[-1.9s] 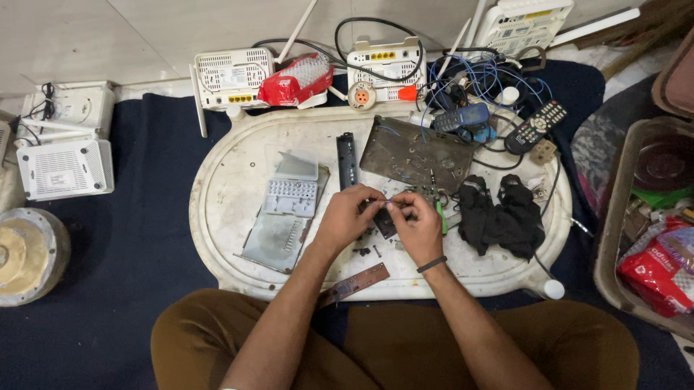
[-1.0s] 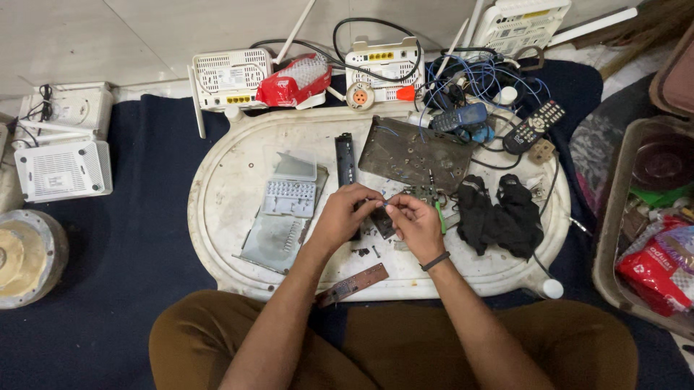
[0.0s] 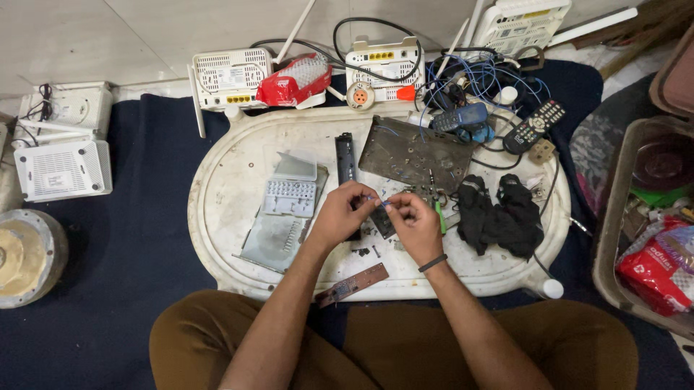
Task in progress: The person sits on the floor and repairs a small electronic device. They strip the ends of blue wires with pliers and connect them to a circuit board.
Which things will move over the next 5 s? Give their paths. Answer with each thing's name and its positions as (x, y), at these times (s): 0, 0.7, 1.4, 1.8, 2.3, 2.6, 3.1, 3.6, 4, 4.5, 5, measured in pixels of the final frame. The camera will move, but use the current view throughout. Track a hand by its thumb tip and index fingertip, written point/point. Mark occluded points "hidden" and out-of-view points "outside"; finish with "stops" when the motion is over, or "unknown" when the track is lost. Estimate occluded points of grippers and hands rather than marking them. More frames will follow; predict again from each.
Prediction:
left hand: (377, 203)/(375, 199) (388, 214)/(390, 210) (380, 203)/(382, 196) (380, 203)/(383, 197) (382, 207)/(386, 201) (385, 209)/(390, 203) (385, 206)/(386, 198) (386, 206)/(388, 198) (386, 208)/(389, 200) (376, 203)/(383, 198) (382, 206)/(381, 201)
right hand: (389, 209)/(390, 202) (401, 204)/(409, 206) (393, 206)/(390, 202) (391, 208)/(388, 195) (390, 209)/(389, 200) (395, 205)/(395, 202) (396, 204)/(400, 195) (401, 201)/(405, 195) (402, 200)/(403, 195) (394, 204)/(390, 203) (392, 207)/(394, 196)

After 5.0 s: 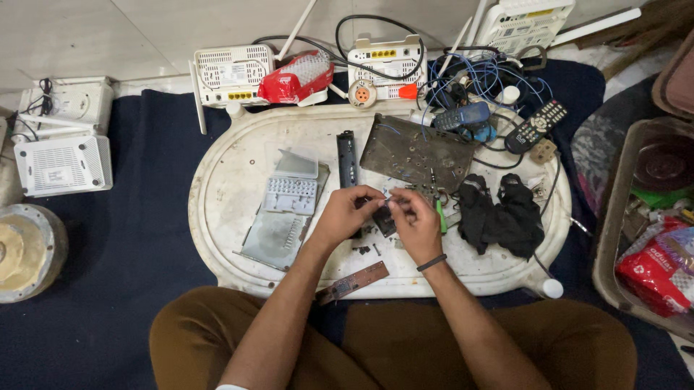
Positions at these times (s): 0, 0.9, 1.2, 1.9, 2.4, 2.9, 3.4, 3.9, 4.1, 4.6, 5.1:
left hand: (381, 203)/(381, 199) (391, 221)/(400, 203) (382, 205)/(387, 200) (379, 202)/(384, 193) (380, 203)/(366, 153) (383, 205)/(364, 151) (382, 204)/(373, 158) (378, 201)/(382, 173) (375, 200)/(378, 182) (372, 200)/(377, 189) (377, 202)/(383, 193)
right hand: (392, 205)/(394, 194) (402, 204)/(410, 206) (391, 206)/(396, 203) (387, 206)/(388, 194) (387, 207)/(386, 197) (390, 206)/(391, 203) (391, 202)/(399, 193) (396, 203)/(397, 195) (393, 206)/(394, 198) stops

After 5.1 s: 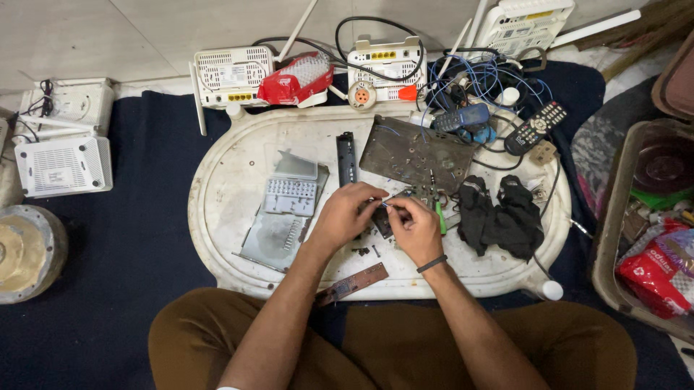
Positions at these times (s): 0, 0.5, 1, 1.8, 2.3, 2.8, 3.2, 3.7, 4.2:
short thin blue wire: (384, 203) (387, 205) (387, 207) (389, 204) (387, 204) (376, 199) (377, 198) (371, 200) (365, 203)
left hand: (377, 204)/(383, 195) (381, 212)/(382, 206) (386, 207)/(390, 202) (386, 208)/(388, 202) (383, 211)/(387, 199) (373, 196)/(374, 184) (372, 190)/(374, 186) (369, 191)/(372, 179) (366, 187)/(368, 178)
right hand: (389, 209)/(390, 201) (389, 211)/(394, 208) (395, 202)/(397, 193) (399, 200)/(402, 195) (401, 201)/(404, 192) (381, 214)/(383, 205) (384, 211)/(388, 206) (377, 217)/(381, 211) (376, 220)/(378, 215)

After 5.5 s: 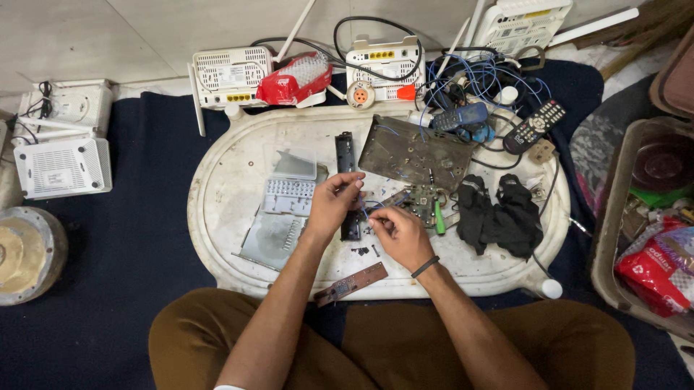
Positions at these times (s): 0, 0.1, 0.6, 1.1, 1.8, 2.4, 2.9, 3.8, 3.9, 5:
left hand: (358, 184)/(361, 177) (358, 184)/(362, 177) (359, 184)/(362, 179) (358, 184)/(361, 179) (361, 190)/(362, 172) (362, 188)/(362, 173) (360, 187)/(361, 173) (366, 197)/(365, 180) (365, 198)/(365, 181) (365, 193)/(374, 186)

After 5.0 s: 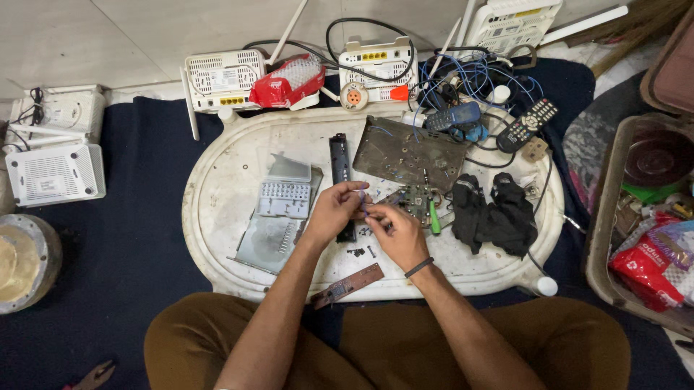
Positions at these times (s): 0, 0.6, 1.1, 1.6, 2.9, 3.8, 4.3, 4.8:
short thin blue wire: (362, 205) (365, 201) (365, 200) (366, 200) (381, 197) (382, 197) (389, 192) (394, 193)
left hand: (359, 194)/(368, 186) (363, 195)/(368, 191) (361, 195)/(368, 190) (362, 196)/(368, 191) (368, 208)/(376, 195) (372, 206)/(380, 196) (375, 203)/(384, 184) (381, 206)/(391, 185)
right hand: (368, 221)/(369, 208) (370, 219)/(372, 206) (370, 218)/(373, 205) (372, 217)/(372, 203) (386, 201)/(392, 178) (388, 195)/(392, 191) (398, 192)/(400, 191) (399, 192)/(404, 193)

